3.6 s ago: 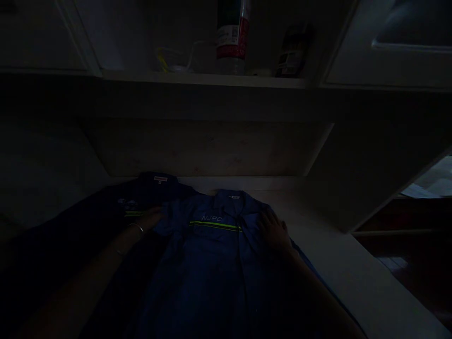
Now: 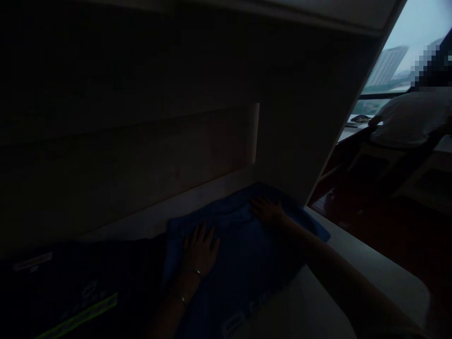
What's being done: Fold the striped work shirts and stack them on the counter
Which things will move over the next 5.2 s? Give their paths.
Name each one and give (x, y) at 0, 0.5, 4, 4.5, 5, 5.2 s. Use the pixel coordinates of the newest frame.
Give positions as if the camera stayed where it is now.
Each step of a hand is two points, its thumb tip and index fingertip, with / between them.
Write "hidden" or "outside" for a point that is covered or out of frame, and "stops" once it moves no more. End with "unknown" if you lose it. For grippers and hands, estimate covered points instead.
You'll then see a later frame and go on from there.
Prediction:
lighter blue work shirt with thin stripe: (237, 254) (258, 256) stops
navy work shirt with narrow yellow stripes: (71, 301) (71, 301) (208, 328) (204, 332) outside outside
left hand: (218, 240)/(215, 228) (219, 224)/(216, 214) outside outside outside outside
right hand: (251, 209)/(249, 201) (248, 197)/(247, 191) unknown

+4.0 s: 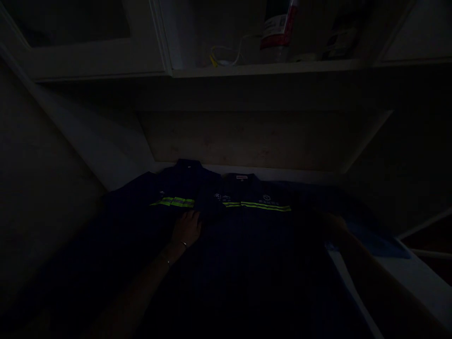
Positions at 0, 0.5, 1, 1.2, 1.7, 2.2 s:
navy work shirt with narrow yellow stripes: (247, 254) (243, 251) (236, 253) (237, 252) (244, 250) (241, 247)
left hand: (201, 223)/(200, 215) (189, 211)/(190, 211) (180, 204)/(179, 203) (183, 202)/(181, 198) (226, 200)/(226, 194) (224, 216)/(224, 207)

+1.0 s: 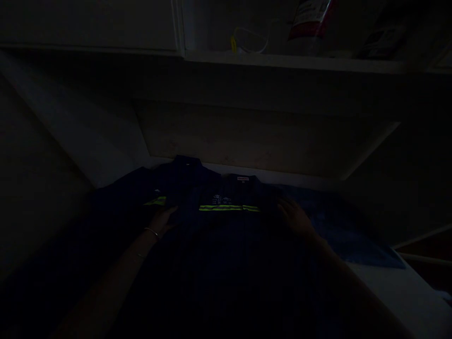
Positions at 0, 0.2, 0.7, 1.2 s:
navy work shirt with narrow yellow stripes: (237, 259) (237, 258) (245, 256) (242, 250)
left hand: (178, 205)/(176, 204) (181, 204)/(179, 199) (230, 204)/(228, 196) (225, 220)/(225, 210)
right hand: (278, 208)/(275, 201) (275, 217)/(271, 210) stops

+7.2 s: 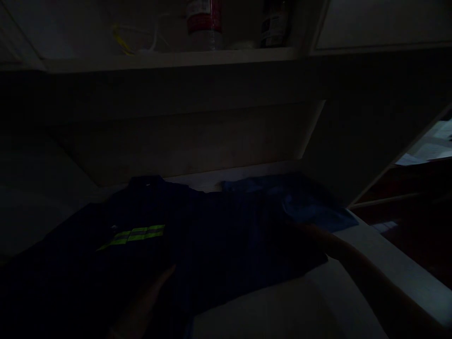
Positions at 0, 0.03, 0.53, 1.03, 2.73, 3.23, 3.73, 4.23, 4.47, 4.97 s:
navy work shirt with narrow yellow stripes: (244, 247) (246, 247) (255, 205) (292, 185) (278, 215) stops
dark blue work shirt with wide reflective stripe: (113, 264) (113, 264) (113, 264) (113, 264) (95, 297) (165, 284) (218, 273) (210, 273) (197, 276) (205, 271)
left hand: (166, 280)/(172, 271) (168, 273)/(174, 267) (184, 219)/(182, 218) (239, 203)/(232, 200) unknown
right hand: (287, 222)/(286, 230) (284, 220)/(284, 230) (267, 200)/(262, 195) (319, 174)/(327, 164) (183, 202)/(180, 202) unknown

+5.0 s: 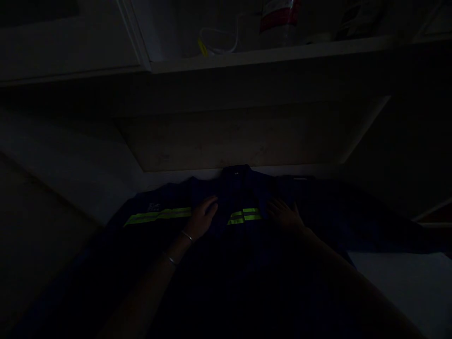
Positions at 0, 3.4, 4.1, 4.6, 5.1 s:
dark blue work shirt with wide reflective stripe: (240, 259) (276, 293) (248, 247) (251, 241) (321, 207)
left hand: (217, 206)/(218, 199) (146, 240)/(157, 229) unknown
right hand: (270, 212)/(265, 205) (367, 237)/(366, 216) (327, 224)/(323, 226) (297, 204)/(298, 207) (387, 181)/(392, 184)

